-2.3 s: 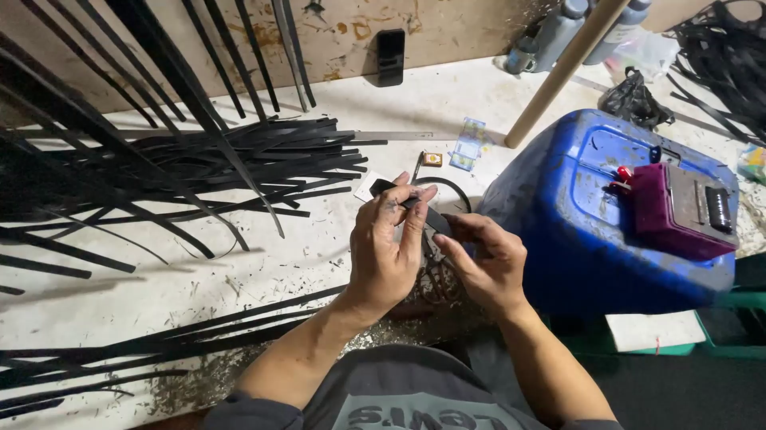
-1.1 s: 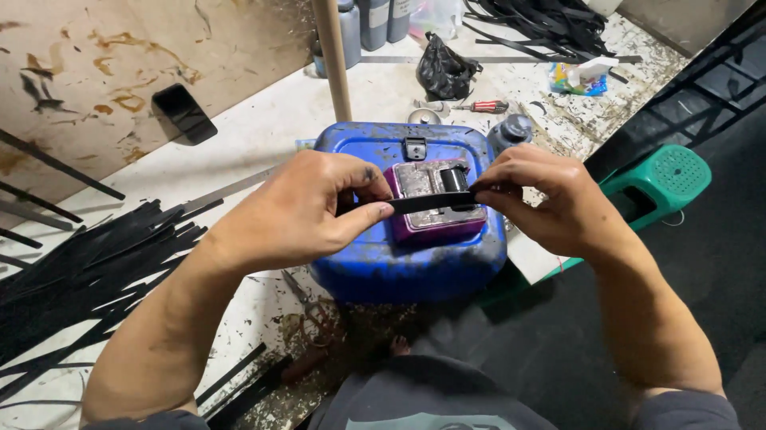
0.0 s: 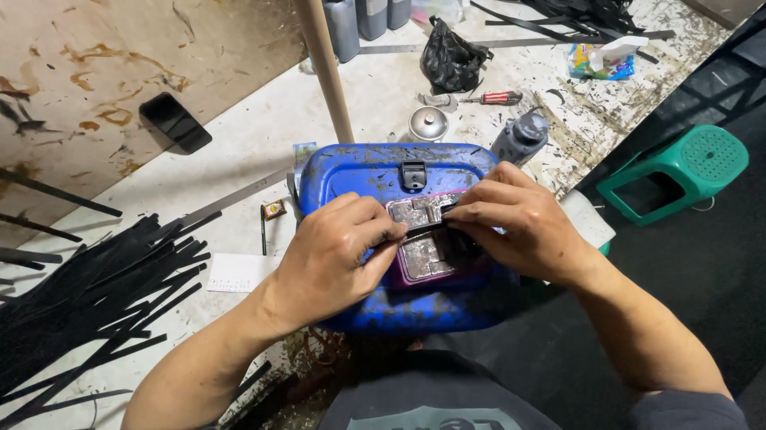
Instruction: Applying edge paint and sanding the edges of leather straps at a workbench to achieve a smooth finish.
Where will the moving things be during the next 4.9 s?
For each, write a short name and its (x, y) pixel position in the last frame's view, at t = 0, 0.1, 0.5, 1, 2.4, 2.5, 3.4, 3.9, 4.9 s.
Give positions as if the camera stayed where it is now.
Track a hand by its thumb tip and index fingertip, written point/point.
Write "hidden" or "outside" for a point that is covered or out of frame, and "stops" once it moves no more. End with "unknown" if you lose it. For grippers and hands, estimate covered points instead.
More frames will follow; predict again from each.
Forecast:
black leather strap: (421, 229) (423, 230) (440, 226) (333, 220) (463, 224) (460, 227) (465, 223) stops
left hand: (398, 236)/(396, 241) (398, 235)/(396, 241) (417, 234)/(416, 240) (448, 230)/(443, 234) (448, 229)/(437, 233) (449, 230)/(441, 232) (449, 229)/(443, 230) (447, 229)/(443, 230) (441, 231)/(438, 230)
right hand: (452, 219)/(454, 222) (452, 218)/(453, 222) (473, 219)/(473, 223) (478, 217)/(472, 220) (503, 221)/(511, 219) (486, 227)/(487, 222) (502, 225)/(504, 220) (505, 227)/(507, 220) (501, 233)/(502, 222)

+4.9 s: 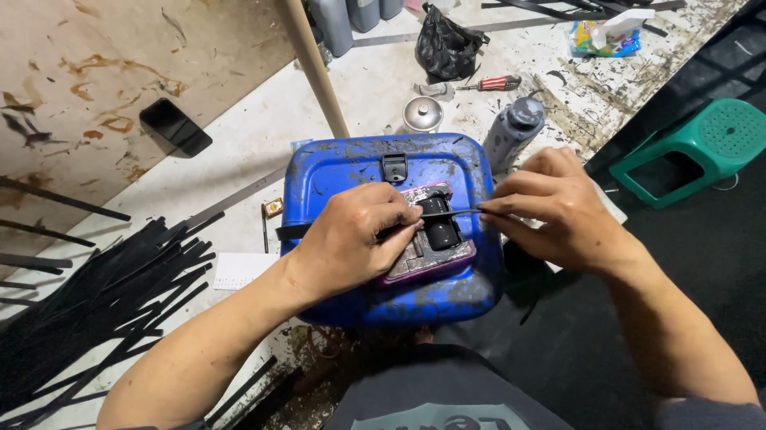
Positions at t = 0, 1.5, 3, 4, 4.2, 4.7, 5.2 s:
right hand: (481, 222)/(481, 211) (476, 223)/(476, 214) (468, 222)/(468, 213) (465, 216)/(471, 219) (463, 220)/(470, 223) (474, 222)/(481, 217) (481, 223)/(491, 219)

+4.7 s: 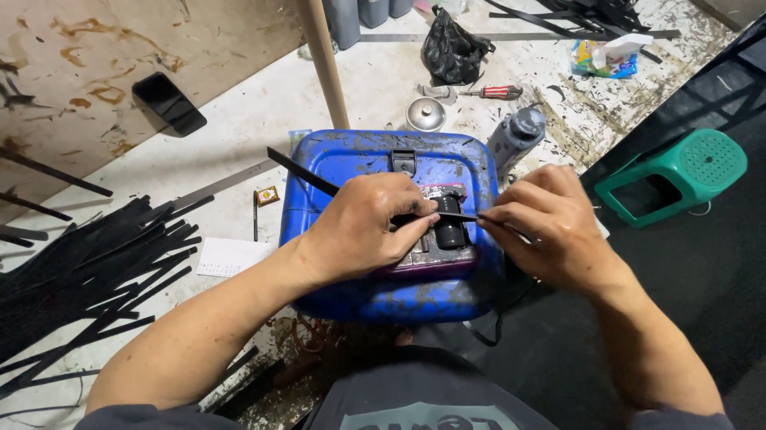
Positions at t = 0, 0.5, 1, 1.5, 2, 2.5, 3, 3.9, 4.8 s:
black leather strap: (458, 216) (464, 216) (463, 215) (465, 216) (470, 217) (469, 217) (480, 216) (522, 218) (478, 349)
left hand: (435, 216)/(429, 216) (434, 218)/(432, 214) (434, 216)/(430, 214) (435, 217)/(433, 215) (434, 216)/(432, 213) (438, 220)/(435, 217) (423, 217)/(428, 227) (479, 214)/(512, 165) (462, 344)/(449, 359)
right hand: (477, 224)/(485, 219) (485, 225)/(494, 222) (479, 222)/(486, 219) (479, 227)/(484, 220) (485, 224)/(493, 220) (478, 224)/(489, 219) (494, 219)/(501, 219) (545, 223)/(554, 231) (490, 363)/(496, 375)

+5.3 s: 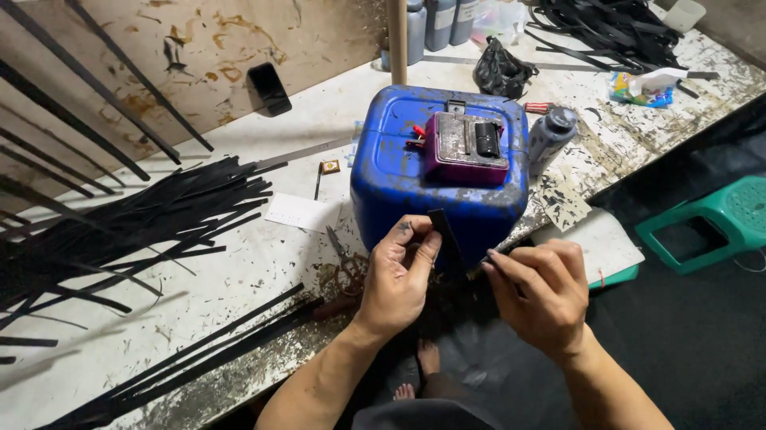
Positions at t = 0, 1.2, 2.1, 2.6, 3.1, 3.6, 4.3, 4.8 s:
black leather strap: (452, 248) (466, 242) (459, 240) (450, 235) (424, 252) (417, 266) (426, 275) (414, 274)
purple edge-paint roller box: (466, 148) (467, 141) (473, 168) (463, 153) (482, 144) stops
left hand: (438, 235)/(438, 241) (456, 224)/(460, 225) (448, 222)/(451, 223) (438, 217)/(442, 216) (407, 211)/(409, 210) (392, 222)/(396, 226) (382, 228)/(385, 232) (375, 221)/(384, 224)
right hand: (487, 261)/(491, 255) (493, 181)/(488, 94) (424, 187)/(417, 152) (429, 162)/(424, 151) (435, 227)/(417, 234) (417, 263)/(409, 279) (418, 275)/(412, 278) (410, 275)/(409, 277)

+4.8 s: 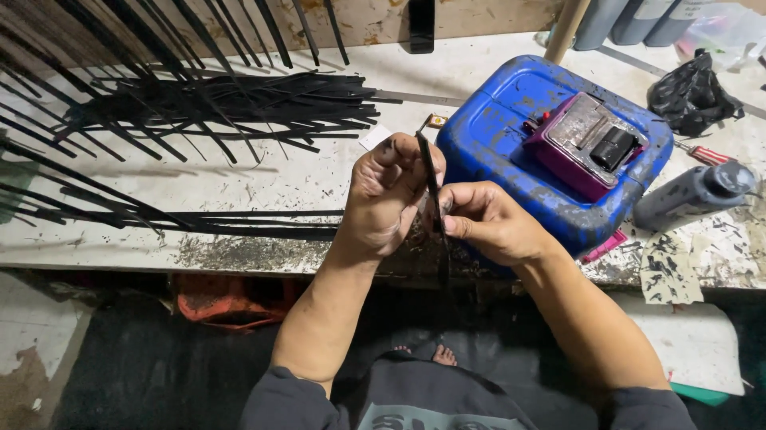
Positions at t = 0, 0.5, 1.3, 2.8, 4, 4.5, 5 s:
black leather strap: (438, 225) (438, 209) (432, 199) (422, 180) (492, 192) (590, 178) (629, 157)
left hand: (426, 157)/(432, 163) (396, 121)/(402, 124) (402, 96)/(408, 106) (345, 29)/(351, 42) outside outside (552, 59)/(558, 53)
right hand: (436, 226)/(436, 229) (443, 215)/(443, 223) (444, 222)/(438, 233) (458, 234)/(458, 241) (544, 238)/(542, 242) (662, 259)/(652, 257) (680, 230)/(685, 229)

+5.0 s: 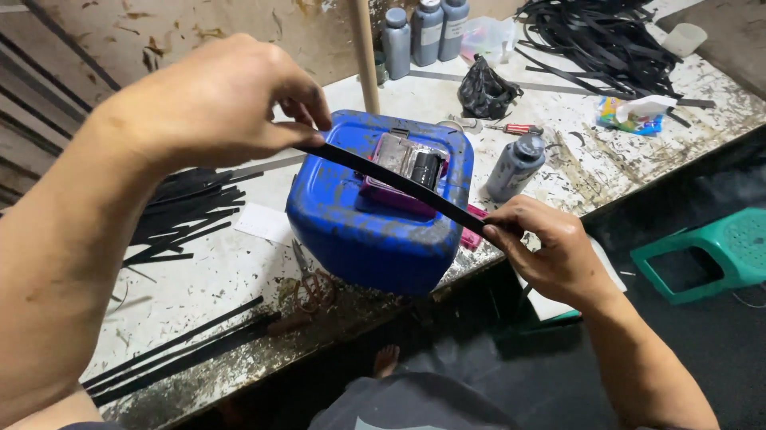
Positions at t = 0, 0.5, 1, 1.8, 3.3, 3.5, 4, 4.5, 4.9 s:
black leather strap: (419, 193) (431, 171) (412, 150) (412, 156) (457, 171) (461, 173) (466, 168) (463, 170) (436, 164)
left hand: (317, 143)/(323, 133) (399, 156)/(398, 152) (377, 134)/(374, 147) (369, 142)/(383, 154) (415, 164)/(415, 167) stops
right hand: (485, 231)/(488, 229) (468, 187)/(466, 184) (447, 165)/(442, 159) (449, 168)/(440, 165) (507, 199)/(494, 178) (514, 201)/(502, 181) (496, 196)/(498, 182) (481, 195)/(493, 183) (446, 160)/(446, 165)

